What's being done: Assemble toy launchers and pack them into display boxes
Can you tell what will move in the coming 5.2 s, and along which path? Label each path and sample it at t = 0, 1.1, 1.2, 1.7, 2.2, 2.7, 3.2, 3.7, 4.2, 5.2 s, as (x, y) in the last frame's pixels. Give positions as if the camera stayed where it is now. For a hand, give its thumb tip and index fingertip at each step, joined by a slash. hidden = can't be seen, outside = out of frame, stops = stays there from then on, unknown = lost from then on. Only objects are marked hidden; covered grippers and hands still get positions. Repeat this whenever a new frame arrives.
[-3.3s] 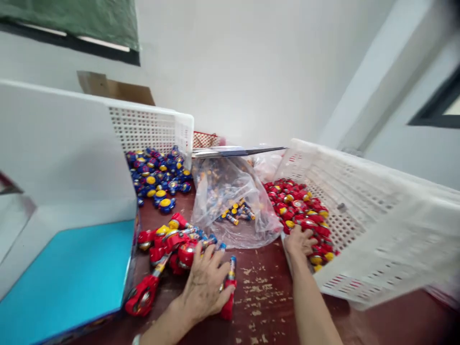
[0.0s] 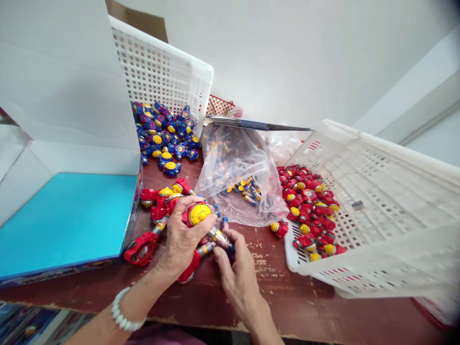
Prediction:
red launcher head with yellow top: (198, 217) (206, 233) (211, 249) (215, 268) stops
red launcher head with yellow top: (280, 229) (285, 228) (285, 229) (220, 215) (207, 219) (211, 232) (211, 235) (213, 235) (220, 233) hidden
blue and silver launcher handle: (222, 240) (221, 220) (221, 218) (231, 239) stops
blue and silver launcher handle: hidden hidden hidden hidden (246, 207) (242, 240) (239, 249) (235, 247) (240, 234) hidden
left hand: (216, 217)/(204, 203) (222, 213)/(224, 201) (223, 217)/(227, 205) (229, 219)/(222, 200) (216, 216)/(210, 209) (224, 227)/(222, 225) (228, 239)/(225, 234) (225, 241)/(225, 239) (231, 232)/(231, 232) (247, 233)/(241, 211)
right hand: (220, 246)/(220, 239) (279, 229)/(286, 223) (278, 229)/(287, 223) (244, 209)/(243, 200) (246, 207)/(243, 204) (247, 248)/(242, 234) (244, 255)/(240, 248) (243, 246)/(240, 251) (258, 224)/(253, 226) (257, 234)/(258, 217)

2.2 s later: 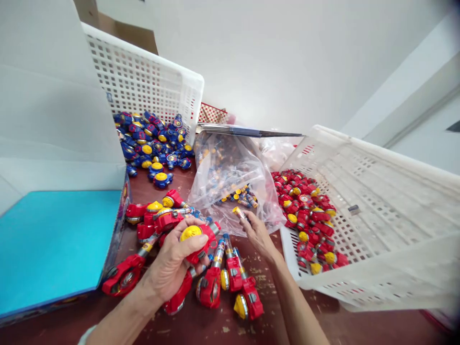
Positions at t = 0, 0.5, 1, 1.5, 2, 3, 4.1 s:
red launcher head with yellow top: (197, 240) (202, 255) (203, 258) (205, 257) (213, 252) hidden (215, 258)
red launcher head with yellow top: hidden hidden hidden hidden hidden (250, 248) (199, 242)
blue and silver launcher handle: (242, 218) (238, 258) (235, 269) (231, 267) (237, 249) hidden (231, 241)
left hand: (207, 236)/(202, 226) (216, 248)/(214, 245) (221, 262)/(218, 255) (219, 264)/(219, 261) (225, 252)/(225, 252) (243, 253)/(235, 227) (208, 227)/(204, 225)
right hand: (242, 219)/(238, 215) (243, 270)/(237, 253) (240, 279)/(236, 270) (239, 268)/(236, 273) (254, 238)/(249, 240) (254, 251)/(255, 232) (248, 218)/(248, 207)

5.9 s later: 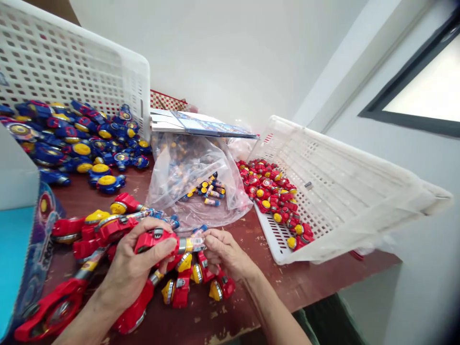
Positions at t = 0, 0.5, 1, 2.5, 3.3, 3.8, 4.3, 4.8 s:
red launcher head with yellow top: hidden hidden (254, 216) (157, 250) (164, 272) (165, 265) (152, 225) (191, 221)
red launcher head with yellow top: hidden hidden hidden (246, 227) (246, 227) (246, 227) (246, 226) (197, 244)
red launcher head with yellow top: hidden hidden (275, 218) (272, 228) stops
blue and silver launcher handle: (193, 245) (177, 230) hidden hidden hidden hidden hidden hidden
blue and silver launcher handle: hidden hidden hidden (208, 215) (202, 263) (200, 258) (170, 224) (173, 217)
left hand: (176, 237)/(169, 232) (177, 242)/(177, 227) (173, 242)/(176, 230) (166, 243)/(162, 222) (169, 280)/(187, 260) (172, 265)/(188, 250) (171, 232)/(168, 216) (202, 253)/(199, 219)
right hand: (204, 237)/(197, 246) (260, 204)/(270, 195) (250, 221)/(257, 213) (209, 218)/(203, 214) (201, 269)/(199, 271) (204, 261)/(198, 263) (248, 237)/(241, 222) (196, 251)/(195, 229)

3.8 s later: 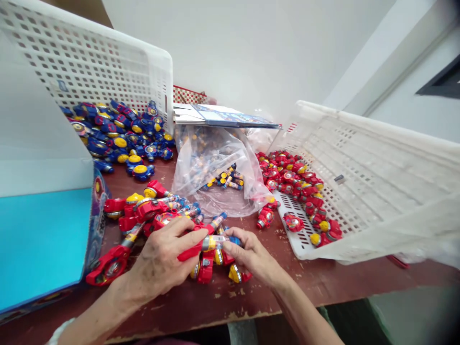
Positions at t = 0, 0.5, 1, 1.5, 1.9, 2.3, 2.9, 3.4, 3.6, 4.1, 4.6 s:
red launcher head with yellow top: (188, 245) (177, 210) (209, 209) stops
red launcher head with yellow top: (264, 218) (264, 218) (218, 227) (178, 219) (176, 220) (167, 227) (174, 245) (178, 243) (191, 246) (183, 213) hidden
red launcher head with yellow top: (293, 222) (293, 222) (293, 222) (293, 222) (293, 222) (293, 222) (293, 222) (293, 222) (293, 222) (293, 221) (203, 222)
blue and silver launcher handle: (219, 242) (192, 210) (195, 204) (197, 197) (197, 197) (197, 197) (197, 197) (197, 197) (197, 197) (197, 197) hidden
blue and silver launcher handle: hidden hidden hidden hidden (225, 187) (225, 184) (211, 244) (212, 242) (216, 239) (197, 208) hidden
left hand: (195, 244)/(209, 233) (193, 216)/(190, 202) (222, 237)/(219, 206) (188, 214)/(177, 199) (183, 214)/(176, 203) (182, 218)/(177, 207) (194, 258)/(195, 242) (196, 254)/(198, 240) (200, 248)/(207, 237) (188, 216)/(189, 200) (206, 220)/(206, 213)
right hand: (224, 244)/(218, 245) (267, 229)/(259, 214) (216, 234)/(215, 214) (222, 181)/(221, 171) (219, 185)/(219, 182) (220, 190)/(218, 186) (204, 258)/(202, 242) (216, 246)/(212, 239) (227, 231)/(220, 235) (287, 226)/(289, 214) (214, 219)/(210, 202)

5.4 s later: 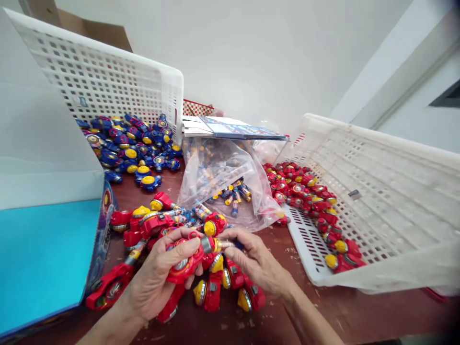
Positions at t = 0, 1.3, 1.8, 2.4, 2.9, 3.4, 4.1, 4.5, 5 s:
red launcher head with yellow top: (187, 259) (188, 263) (200, 255) (194, 228) hidden hidden hidden hidden hidden
red launcher head with yellow top: (282, 219) (282, 219) (282, 219) (281, 217) (218, 248) (179, 237) (191, 251) (195, 264) (194, 257)
blue and silver launcher handle: (226, 245) (228, 254) (229, 245) (204, 220) hidden hidden hidden hidden hidden
blue and silver launcher handle: hidden hidden hidden hidden hidden (240, 201) (232, 260) (235, 266) (233, 266)
left hand: (201, 239)/(198, 237) (211, 263)/(209, 261) (215, 258)/(216, 254) (198, 228)/(198, 220) (230, 252)/(223, 220) (193, 229)/(187, 221) (211, 247)/(199, 239) (211, 262)/(211, 253) (210, 258)/(207, 249)
right hand: (228, 244)/(221, 238) (238, 256)/(230, 251) (240, 239)/(237, 245) (275, 221)/(283, 213) (219, 269)/(223, 224) (235, 204)/(238, 204) (234, 269)/(224, 251) (232, 268)/(230, 273) (234, 267)/(232, 271)

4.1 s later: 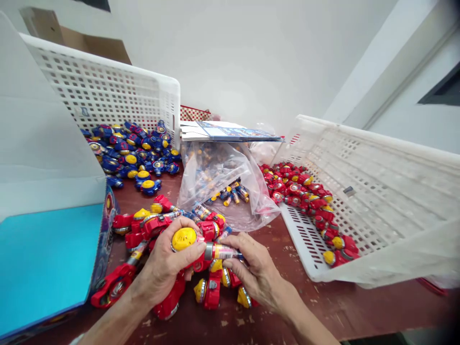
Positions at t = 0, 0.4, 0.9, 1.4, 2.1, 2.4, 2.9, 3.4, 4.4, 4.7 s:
red launcher head with yellow top: (188, 248) (192, 260) (191, 254) (194, 250) (202, 257) (252, 215) (243, 237) stops
red launcher head with yellow top: hidden hidden hidden hidden hidden hidden hidden (316, 226) (173, 236) (178, 240)
blue and silver launcher handle: (226, 253) (229, 259) (227, 260) (226, 256) (238, 251) (273, 225) (260, 243) stops
left hand: (206, 243)/(196, 236) (207, 258)/(206, 248) (206, 254)/(203, 245) (210, 249)/(207, 239) (221, 254)/(219, 240) (219, 252)/(218, 225) (210, 253)/(213, 246) (198, 247)/(202, 249) (174, 230)/(175, 221) (185, 229)/(183, 224)
right hand: (228, 262)/(219, 247) (227, 262)/(226, 267) (228, 261)/(228, 266) (234, 248)/(230, 263) (241, 252)/(238, 248) (275, 224)/(274, 231) (315, 209)/(326, 210) (307, 219)/(314, 219) (230, 191)/(232, 189) (230, 203)/(236, 190)

